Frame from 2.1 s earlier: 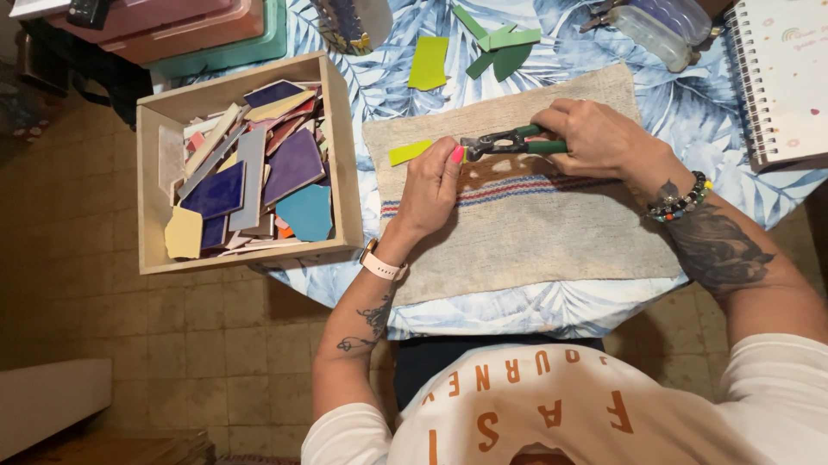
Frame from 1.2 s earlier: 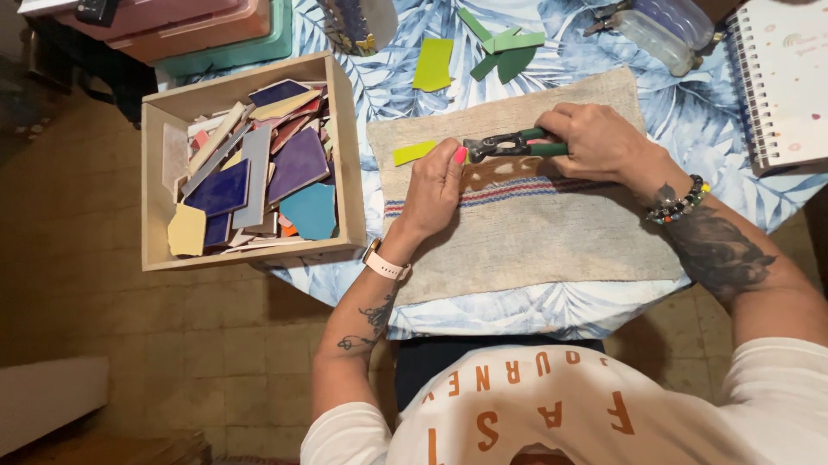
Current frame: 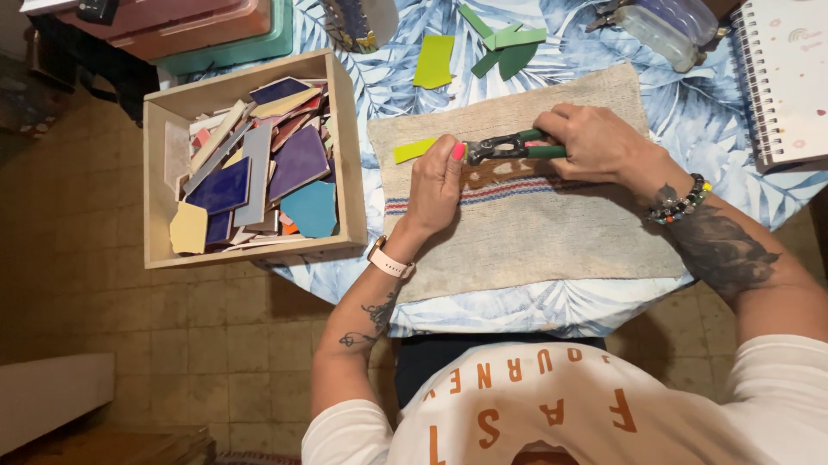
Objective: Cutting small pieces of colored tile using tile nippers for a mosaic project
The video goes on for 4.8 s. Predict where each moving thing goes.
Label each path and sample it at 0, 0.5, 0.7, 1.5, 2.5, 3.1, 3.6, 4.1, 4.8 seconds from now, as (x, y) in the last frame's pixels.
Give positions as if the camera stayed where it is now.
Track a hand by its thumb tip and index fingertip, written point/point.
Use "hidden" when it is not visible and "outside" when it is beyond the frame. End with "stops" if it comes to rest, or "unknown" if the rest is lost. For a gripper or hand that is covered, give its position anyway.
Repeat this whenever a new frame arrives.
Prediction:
green-handled tile nippers: (515, 146) (513, 142) (513, 142) (514, 143) (513, 146) (513, 146) (532, 98) stops
small lime-green tile piece: (464, 152) (463, 150) (463, 150) (465, 148) (465, 150) (463, 150) (464, 149) (466, 147) (483, 178)
left hand: (456, 148)/(461, 167) (456, 145)/(459, 164) (456, 146)/(460, 165) (457, 146)/(463, 166) (457, 148)/(462, 163) (457, 147)/(464, 163) (447, 225)/(433, 244) (455, 143)/(441, 171) (460, 202)/(442, 208)
right hand: (538, 148)/(546, 139) (541, 157)/(536, 127) (544, 156)/(534, 123) (539, 151)/(545, 137) (538, 154)/(538, 136) (534, 149)/(543, 139) (541, 119)/(536, 96) (552, 115)/(542, 101) (552, 116)/(534, 94)

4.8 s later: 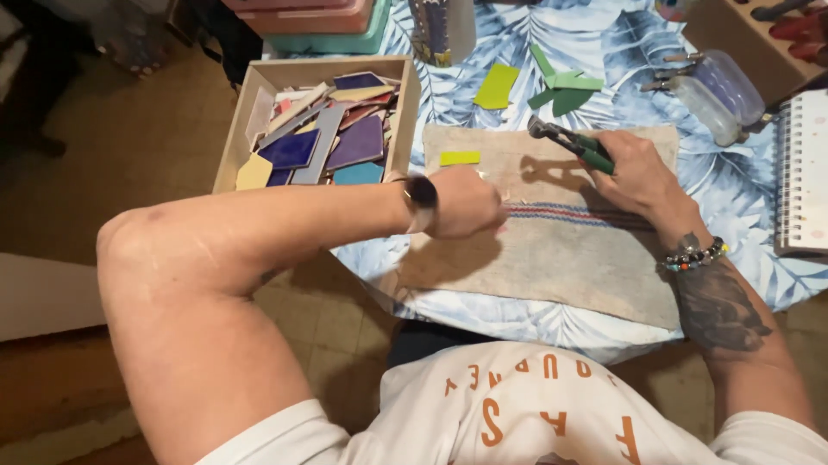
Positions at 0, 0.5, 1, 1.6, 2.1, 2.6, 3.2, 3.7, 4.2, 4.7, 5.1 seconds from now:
green-handled tile nippers: (573, 142) (565, 146) (570, 146) (597, 128) (597, 130) (595, 145) (567, 169) (560, 178) stops
small lime-green tile piece: (513, 198) (519, 219) hidden hidden hidden hidden (502, 155) (508, 165) (512, 166) stops
left hand: (488, 215)/(472, 216) (504, 229)/(490, 238) (463, 196)/(443, 192) (534, 184)/(524, 179) (511, 198)/(497, 206) (527, 184)/(527, 177) (496, 153)/(500, 169) (505, 164)/(502, 179) (511, 168)/(504, 182) stops
right hand: (589, 163)/(577, 140) (583, 164)/(583, 154) (592, 169)/(586, 149) (579, 150)/(570, 171) (579, 154)/(568, 161) (580, 168)/(582, 174) (588, 184)/(593, 168) (577, 192)/(580, 172) (576, 190)/(581, 169) (577, 189)/(589, 179) (580, 182)/(591, 175)

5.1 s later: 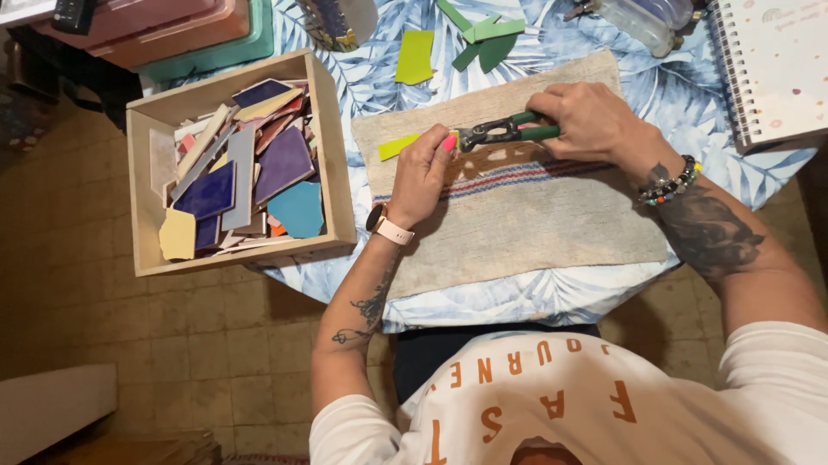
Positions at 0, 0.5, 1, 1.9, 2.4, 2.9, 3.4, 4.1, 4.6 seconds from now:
green-handled tile nippers: (508, 130) (507, 129) (507, 131) (507, 131) (507, 132) (506, 133) (510, 113) (519, 94) (520, 127)
small lime-green tile piece: (455, 138) (455, 137) (456, 138) (454, 139) (455, 139) (453, 139) (461, 145) (463, 141) (482, 154)
left hand: (454, 139)/(451, 159) (453, 138)/(444, 159) (452, 139)/(450, 158) (448, 139)/(448, 158) (451, 138)/(448, 157) (448, 138)/(447, 156) (454, 143)/(454, 160) (465, 160)/(456, 166) (485, 152)/(486, 177)
right hand: (529, 129)/(537, 119) (536, 134)/(525, 114) (530, 136)/(533, 124) (525, 135)/(531, 121) (523, 137)/(528, 120) (524, 136)/(531, 121) (533, 129)/(537, 122) (515, 119)/(529, 122) (491, 163)/(492, 156)

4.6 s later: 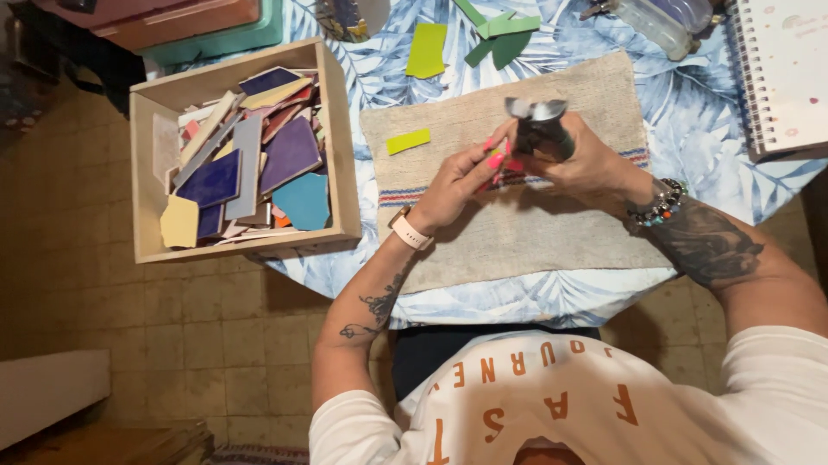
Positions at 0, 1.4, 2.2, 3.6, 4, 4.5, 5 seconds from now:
green-handled tile nippers: (540, 129) (535, 129) (516, 128) (508, 143) (515, 164) stops
small lime-green tile piece: (499, 155) (506, 164) (451, 134) (459, 140) (462, 161) (464, 155) (466, 154)
left hand: (504, 154)/(503, 178) (499, 153)/(501, 183) (444, 124)/(452, 145) (449, 134)/(454, 150) (454, 157)/(456, 173) (454, 150)/(460, 165) (453, 149)/(463, 165)
right hand: (508, 165)/(509, 158) (507, 179)/(508, 147) (544, 147)/(537, 123) (534, 162)/(531, 136) (543, 185)/(540, 163) stops

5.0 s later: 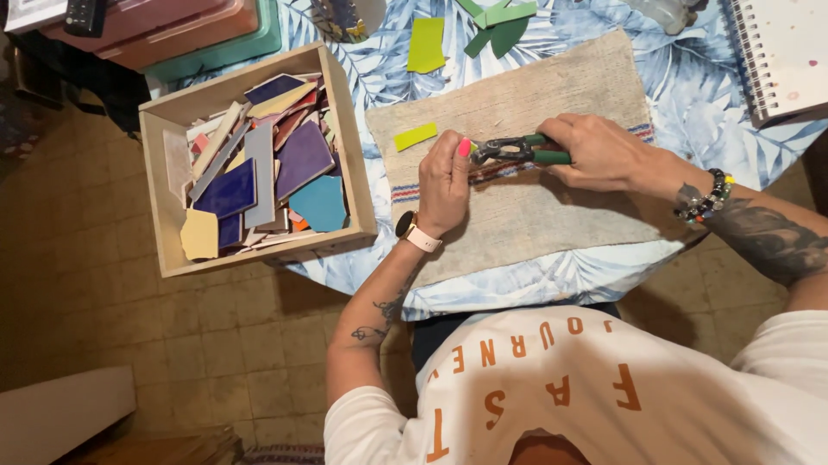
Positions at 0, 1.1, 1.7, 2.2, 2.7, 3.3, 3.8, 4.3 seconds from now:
green-handled tile nippers: (520, 150) (524, 154) (526, 156) (529, 156) (515, 138) (508, 135) (507, 136) (507, 142)
small lime-green tile piece: (472, 149) (474, 153) (478, 156) (478, 158) (462, 144) (453, 147) (452, 147) (460, 151)
left hand: (460, 145)/(470, 159) (464, 151)/(474, 165) (471, 152)/(479, 167) (469, 155)/(476, 166) (456, 138)/(459, 147) (444, 142)/(450, 146) (443, 144)/(453, 146) (449, 146)/(458, 155)
right hand: (548, 171)/(548, 146) (553, 173)/(552, 150) (556, 170)/(554, 148) (557, 172)/(552, 143) (542, 157)/(535, 129) (537, 150)/(520, 124) (535, 150)/(519, 122) (539, 157)/(528, 131)

